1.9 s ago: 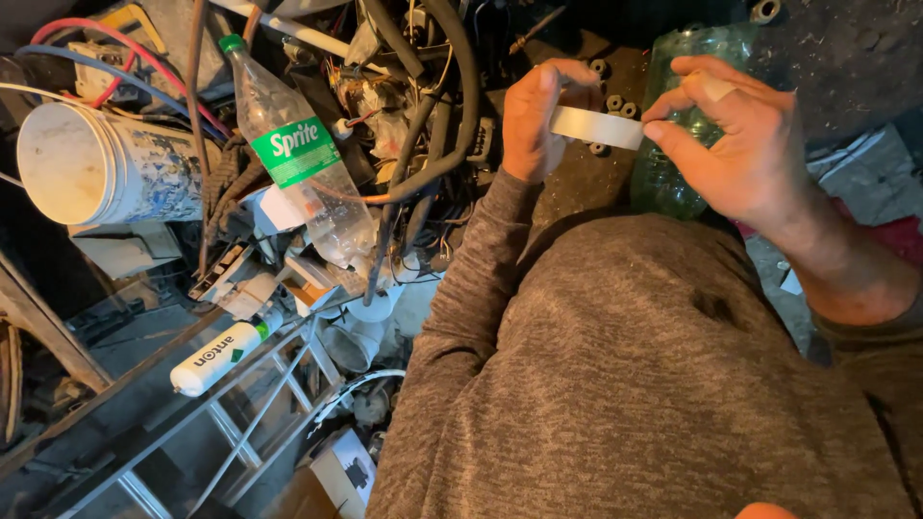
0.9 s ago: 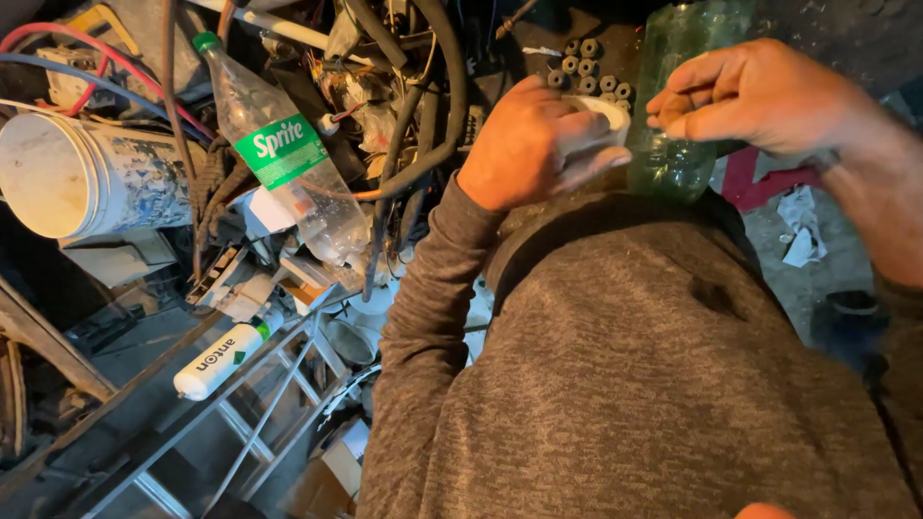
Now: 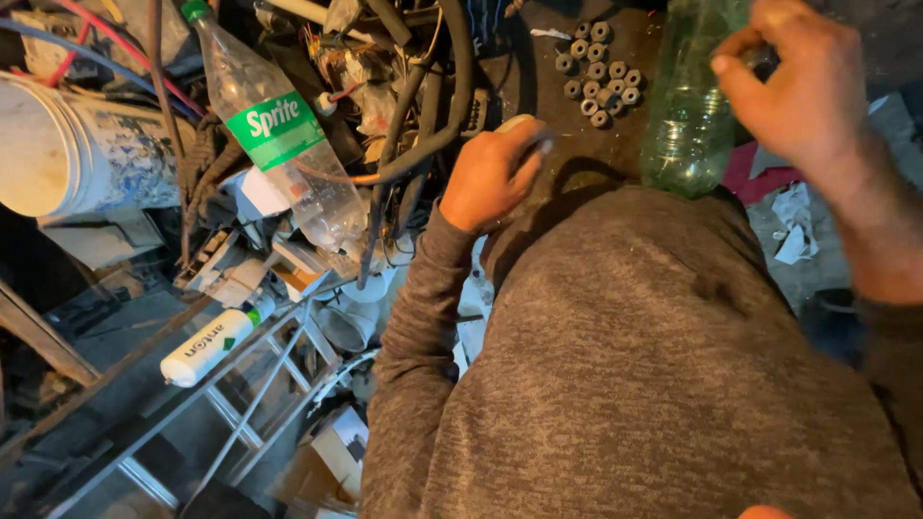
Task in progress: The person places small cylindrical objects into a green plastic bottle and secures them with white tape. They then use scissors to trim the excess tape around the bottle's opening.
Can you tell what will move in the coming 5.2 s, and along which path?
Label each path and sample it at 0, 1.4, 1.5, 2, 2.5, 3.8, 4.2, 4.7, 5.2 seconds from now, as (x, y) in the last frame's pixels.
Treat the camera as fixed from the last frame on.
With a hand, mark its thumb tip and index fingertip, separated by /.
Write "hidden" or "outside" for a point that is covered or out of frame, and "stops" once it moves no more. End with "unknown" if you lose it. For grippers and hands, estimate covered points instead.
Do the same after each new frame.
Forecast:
roll of white tape: (519, 130) (809, 2) outside outside outside (473, 146) (471, 169) (447, 179) (446, 174)
cut green plastic bottle: (695, 98) (854, 68) (865, 69) (909, 60) (856, 71) (541, 156) (545, 160) (520, 200) (515, 199)
left hand: (548, 149)/(547, 136) (828, 53)/(850, 27) (857, 21)/(862, 2) outside (755, 12)/(760, 7) (510, 169)/(507, 146) (508, 197)/(516, 180) (485, 201)/(486, 190) (482, 200)/(485, 189)
right hand: (717, 88)/(726, 75) outside outside outside (842, 141)/(837, 142) (702, 80)/(710, 71) (644, 114)/(665, 66) (590, 107)/(618, 66) (598, 85)/(621, 71)

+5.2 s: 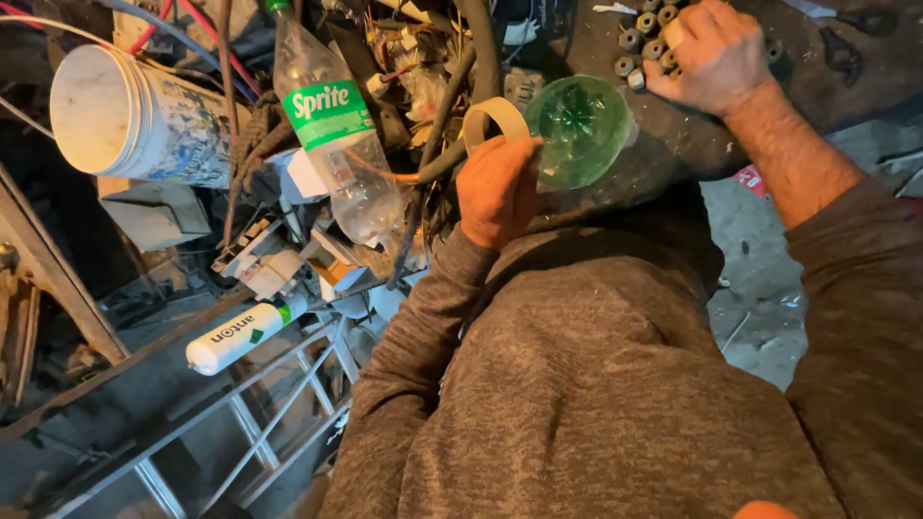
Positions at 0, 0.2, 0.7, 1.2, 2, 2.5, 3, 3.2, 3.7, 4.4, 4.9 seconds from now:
roll of white tape: (495, 125) (498, 123) (492, 119) (471, 124) (470, 136) (476, 128) (477, 120) (478, 125) (481, 132) stops
cut green plastic bottle: (575, 131) (578, 130) (572, 127) (539, 134) (545, 133) (553, 128) (551, 124) (551, 132) (555, 138) stops
handful of small rubber grommets: (669, 58) (669, 46) (722, 26) (540, 117) (548, 116) (556, 115) (549, 118) (543, 125) hidden hidden hidden
handful of small rubber grommets: (636, 32) (636, 32) (636, 32) (636, 32) (622, 17) (614, 4) (637, 60) (651, 94) (553, 126) hidden hidden
small rubber grommet: hidden hidden hidden hidden hidden hidden (619, 38) (619, 38) (619, 38) (654, 51) hidden
left hand: (533, 158)/(537, 140) (536, 158)/(539, 140) (527, 160)/(533, 138) (510, 152)/(505, 136) (505, 161)/(504, 142) (512, 157)/(515, 136) (515, 150)/(513, 132) (517, 152)/(515, 134) (515, 157)/(512, 140) (518, 156)/(520, 139) (515, 156)/(518, 135)
right hand: (660, 66)/(686, 48) (665, 51)/(680, 32) outside (547, 106)/(563, 99) (602, 71)/(617, 25) (622, 18)/(641, 9) unknown

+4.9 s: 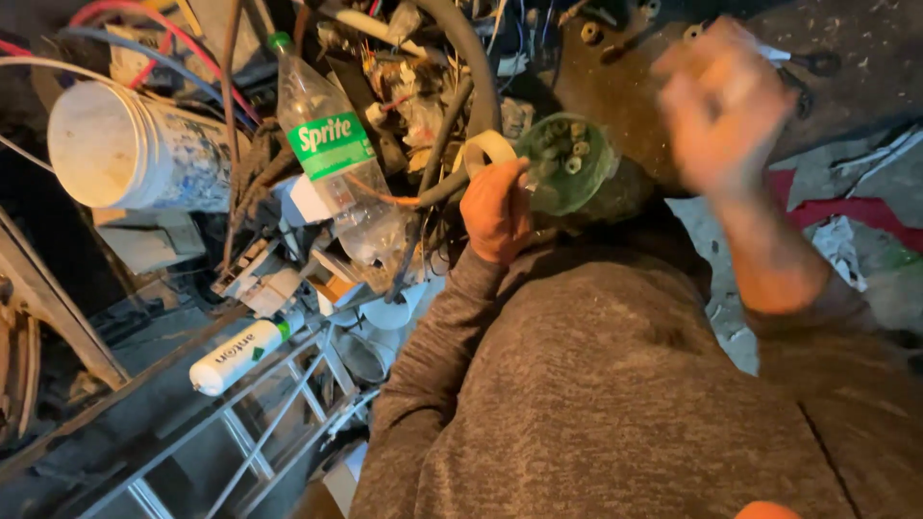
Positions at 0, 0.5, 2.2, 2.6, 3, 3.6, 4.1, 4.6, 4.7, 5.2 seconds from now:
roll of white tape: (489, 154) (489, 159) (505, 149) (554, 111) (600, 72) (599, 54) (603, 66) (540, 161) (536, 192) (585, 243)
cut green plastic bottle: (562, 163) (573, 164) (573, 161) (583, 154) (610, 117) (620, 104) (625, 104) (644, 93) stops
wide rubber bushing: hidden hidden hidden outside (800, 95) hidden hidden hidden hidden hidden
left hand: (518, 179)/(522, 161) (526, 181)/(525, 167) (540, 175)/(544, 160) (576, 136)/(591, 117) (619, 110)/(638, 76) (622, 73)/(617, 59) (614, 89)/(626, 69) (565, 177)/(565, 162) (556, 207)/(555, 194) (622, 255)/(617, 245)
right hand: (672, 87)/(682, 63) (659, 30)/(661, 28) (809, 5)/(824, 1) outside (815, 114)/(820, 56) (894, 36)/(893, 19) outside (738, 156)/(756, 129) (713, 155)/(729, 138) (667, 140)/(700, 121)

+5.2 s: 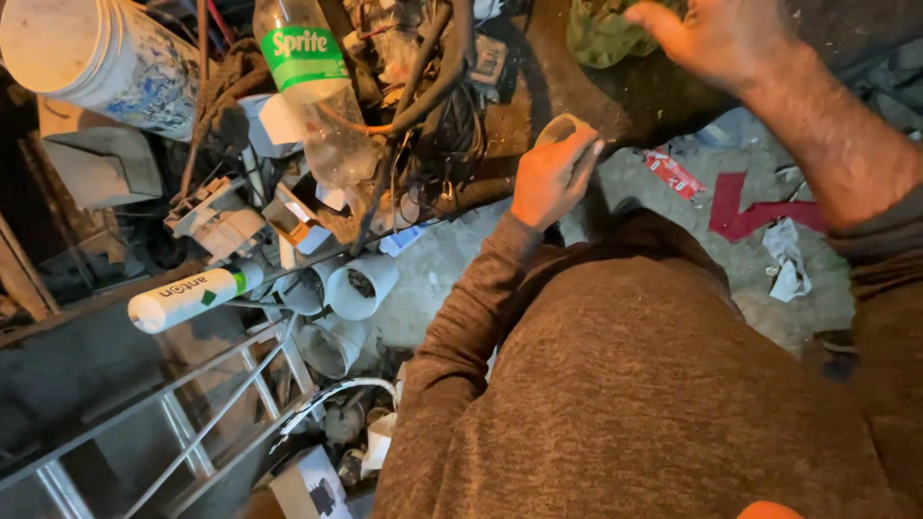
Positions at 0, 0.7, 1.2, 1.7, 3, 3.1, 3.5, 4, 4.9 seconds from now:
roll of white tape: (564, 137) (589, 131) (567, 123) (567, 112) outside outside (626, 18) (623, 27) (622, 28)
cut green plastic bottle: (617, 26) (617, 26) (617, 26) (617, 26) outside outside outside outside (668, 9)
left hand: (599, 148)/(595, 138) (625, 137)/(624, 127) (595, 133)/(600, 121) (595, 112)/(598, 109) outside outside (676, 1)/outside (682, 6)/outside (681, 8)/outside
right hand: (643, 25)/(673, 8) (699, 47)/(712, 24) (686, 44)/(697, 33) outside outside outside outside (664, 28)/(672, 28) (665, 48)/(672, 39)

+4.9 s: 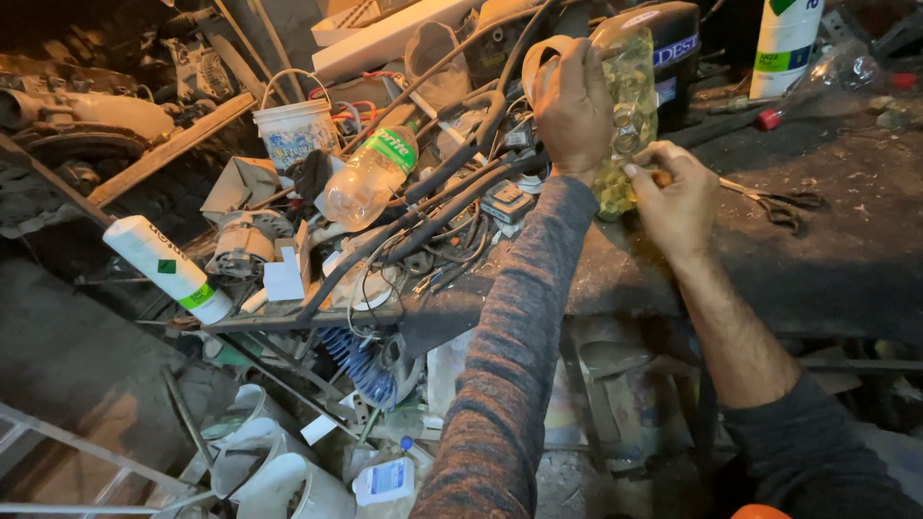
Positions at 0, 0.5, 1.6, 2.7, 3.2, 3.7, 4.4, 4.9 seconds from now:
roll of white tape: (548, 63) (552, 59) outside hidden hidden hidden (581, 173) (578, 204)
cut green plastic bottle: (626, 123) (626, 114) (624, 60) (609, 169) (612, 166) (603, 180) (596, 148) (598, 151)
left hand: (599, 52)/(588, 40) (607, 49)/(598, 38) outside (550, 148)/(549, 160) (550, 146)/(545, 158) (540, 168)/(534, 176) (605, 162)/(580, 163) (599, 193)/(577, 198)
right hand: (633, 165)/(640, 158) (640, 151)/(650, 153) (616, 112)/(643, 99) (633, 145)/(645, 127) (634, 136)/(641, 119) (618, 147)/(621, 130) (623, 131)/(613, 116) (618, 133)/(614, 118)

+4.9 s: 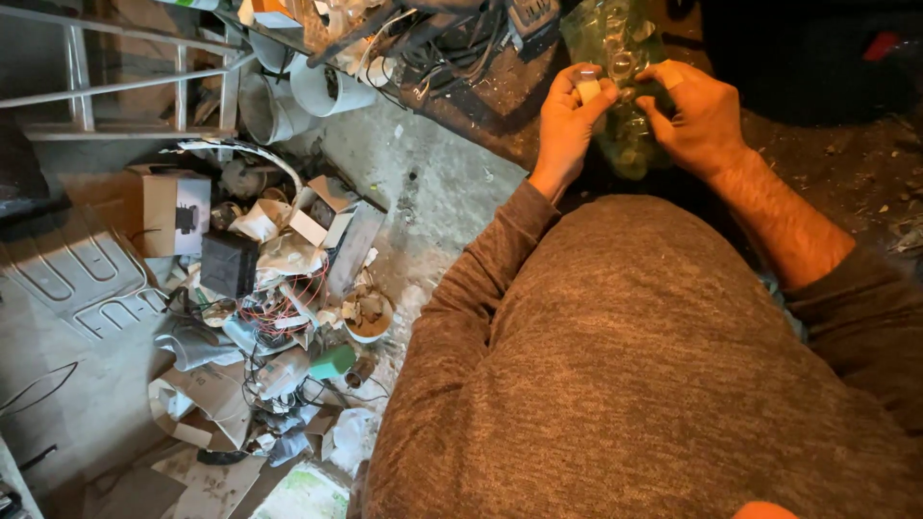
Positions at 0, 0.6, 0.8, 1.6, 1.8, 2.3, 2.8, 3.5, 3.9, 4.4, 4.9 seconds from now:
roll of white tape: (587, 89) (593, 94) (592, 95) (585, 94) (583, 92) (572, 90) (573, 97) (561, 115) (575, 108) (586, 102) hidden
left hand: (611, 92)/(597, 69) (618, 92)/(602, 65) (617, 96)/(602, 67) (618, 96)/(595, 64) (618, 96)/(594, 65) (618, 102)/(593, 71) (611, 111)/(595, 75) (582, 115)/(559, 96) (603, 102)/(568, 115) (616, 96)/(580, 105) (597, 101)/(579, 104)
right hand: (639, 99)/(647, 80) (638, 98)/(650, 88) (642, 97)/(656, 97) (623, 111)/(649, 97) (626, 107)/(650, 92) (638, 99)/(660, 79) (624, 88)/(632, 60) (680, 83)/(698, 78) (687, 71)/(704, 59) (672, 76)/(704, 33) (667, 84)/(709, 35)

